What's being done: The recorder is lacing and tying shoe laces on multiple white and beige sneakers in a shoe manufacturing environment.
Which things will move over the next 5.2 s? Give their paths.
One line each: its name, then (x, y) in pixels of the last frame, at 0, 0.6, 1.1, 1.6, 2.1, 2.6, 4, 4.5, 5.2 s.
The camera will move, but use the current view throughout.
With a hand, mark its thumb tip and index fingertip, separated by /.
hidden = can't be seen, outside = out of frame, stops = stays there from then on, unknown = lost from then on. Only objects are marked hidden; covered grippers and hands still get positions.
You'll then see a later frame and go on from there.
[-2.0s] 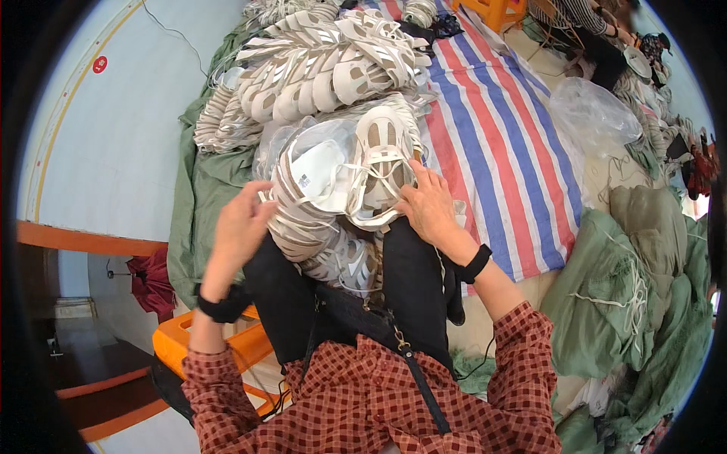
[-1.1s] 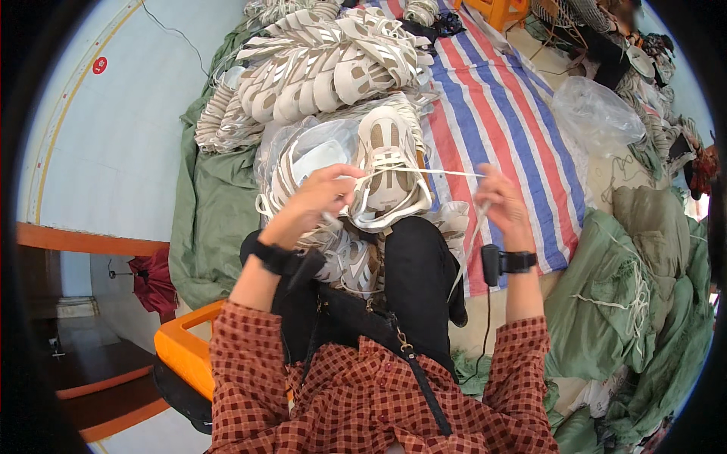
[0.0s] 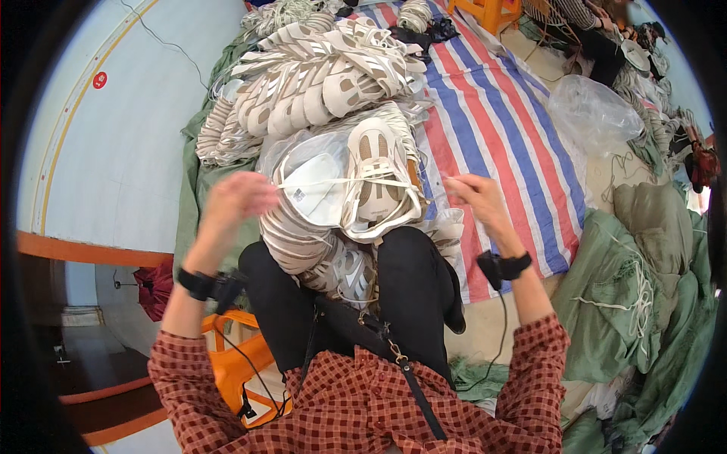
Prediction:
left hand: (251, 181)/(264, 180) (338, 195)/(332, 192) (340, 188)/(338, 187) (347, 182)/(347, 180) (359, 191)/(356, 184) (355, 199)/(364, 185) (346, 171)/(348, 167) (366, 177)/(367, 170) (397, 194)/(404, 195)
right hand: (452, 183)/(446, 186) (399, 168)/(410, 167) (396, 173)/(405, 180) (398, 173)/(407, 181) (395, 181)/(406, 182) (404, 189)/(401, 182) (407, 253)/(408, 265) (623, 294)/(620, 297) (422, 175)/(424, 170)

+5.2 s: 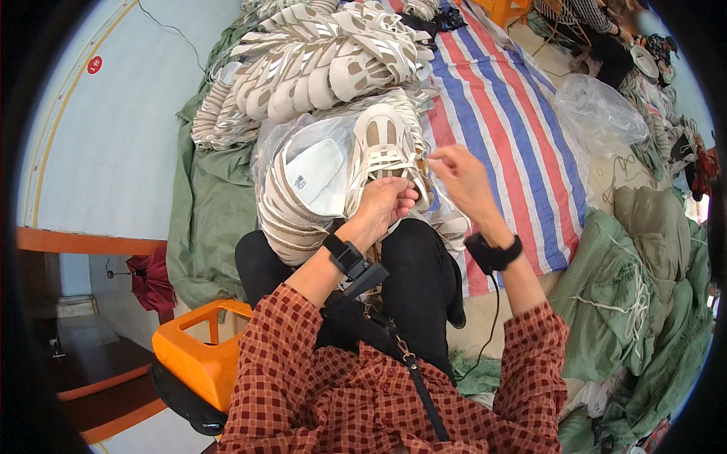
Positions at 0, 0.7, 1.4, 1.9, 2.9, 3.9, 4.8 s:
left hand: (404, 184)/(410, 186) (169, 205)/(171, 209) (358, 173)/(357, 156) (364, 204)/(352, 199) (113, 179)/(114, 167) (392, 196)/(394, 185) (353, 173)/(348, 176)
right hand: (432, 166)/(434, 161) (430, 155)/(435, 161) (387, 212)/(394, 205) (437, 175)/(436, 176) (645, 219)/(645, 212) (413, 171)/(412, 170) (411, 170)/(409, 164)

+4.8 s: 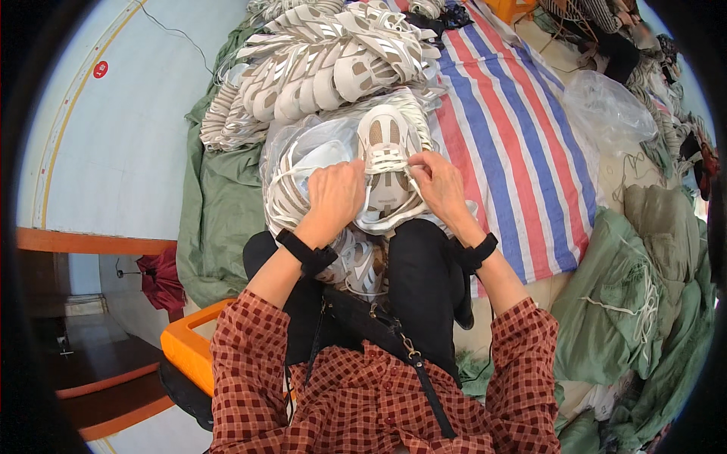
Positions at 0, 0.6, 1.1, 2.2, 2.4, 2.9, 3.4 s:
left hand: (360, 173)/(354, 177) (370, 181)/(365, 175) (365, 190)/(374, 178) (393, 196)/(401, 187) (390, 193)/(397, 185) (405, 229)/(408, 196) (400, 231)/(387, 196)
right hand: (418, 170)/(415, 164) (413, 180)/(416, 168) (415, 181)/(412, 172) (445, 181)/(439, 183) (449, 186)/(443, 184) (422, 174)/(420, 171) (417, 183)/(412, 175)

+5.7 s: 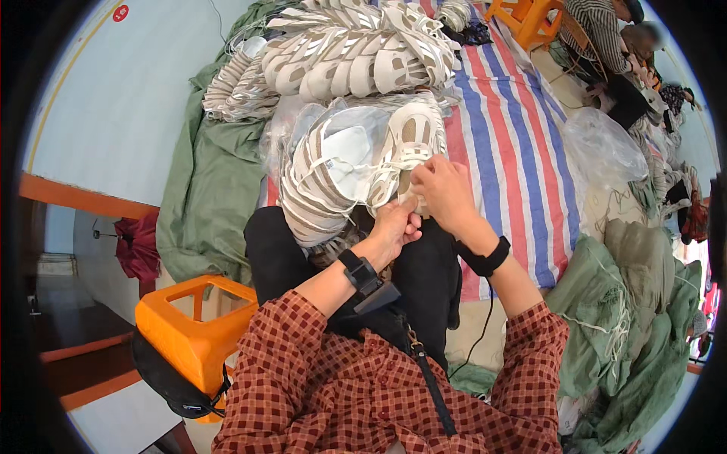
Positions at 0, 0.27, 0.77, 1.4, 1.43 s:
white shoelace: (403, 162) (396, 165) (422, 171) stops
left hand: (414, 198)/(416, 205) (410, 200)/(414, 210) (390, 192)/(394, 184) (406, 174)/(411, 172) (410, 179)/(414, 177)
right hand: (420, 185)/(417, 177) (412, 168)/(415, 168) (478, 219)/(473, 223) (416, 259)/(416, 260) (413, 261)/(413, 262)

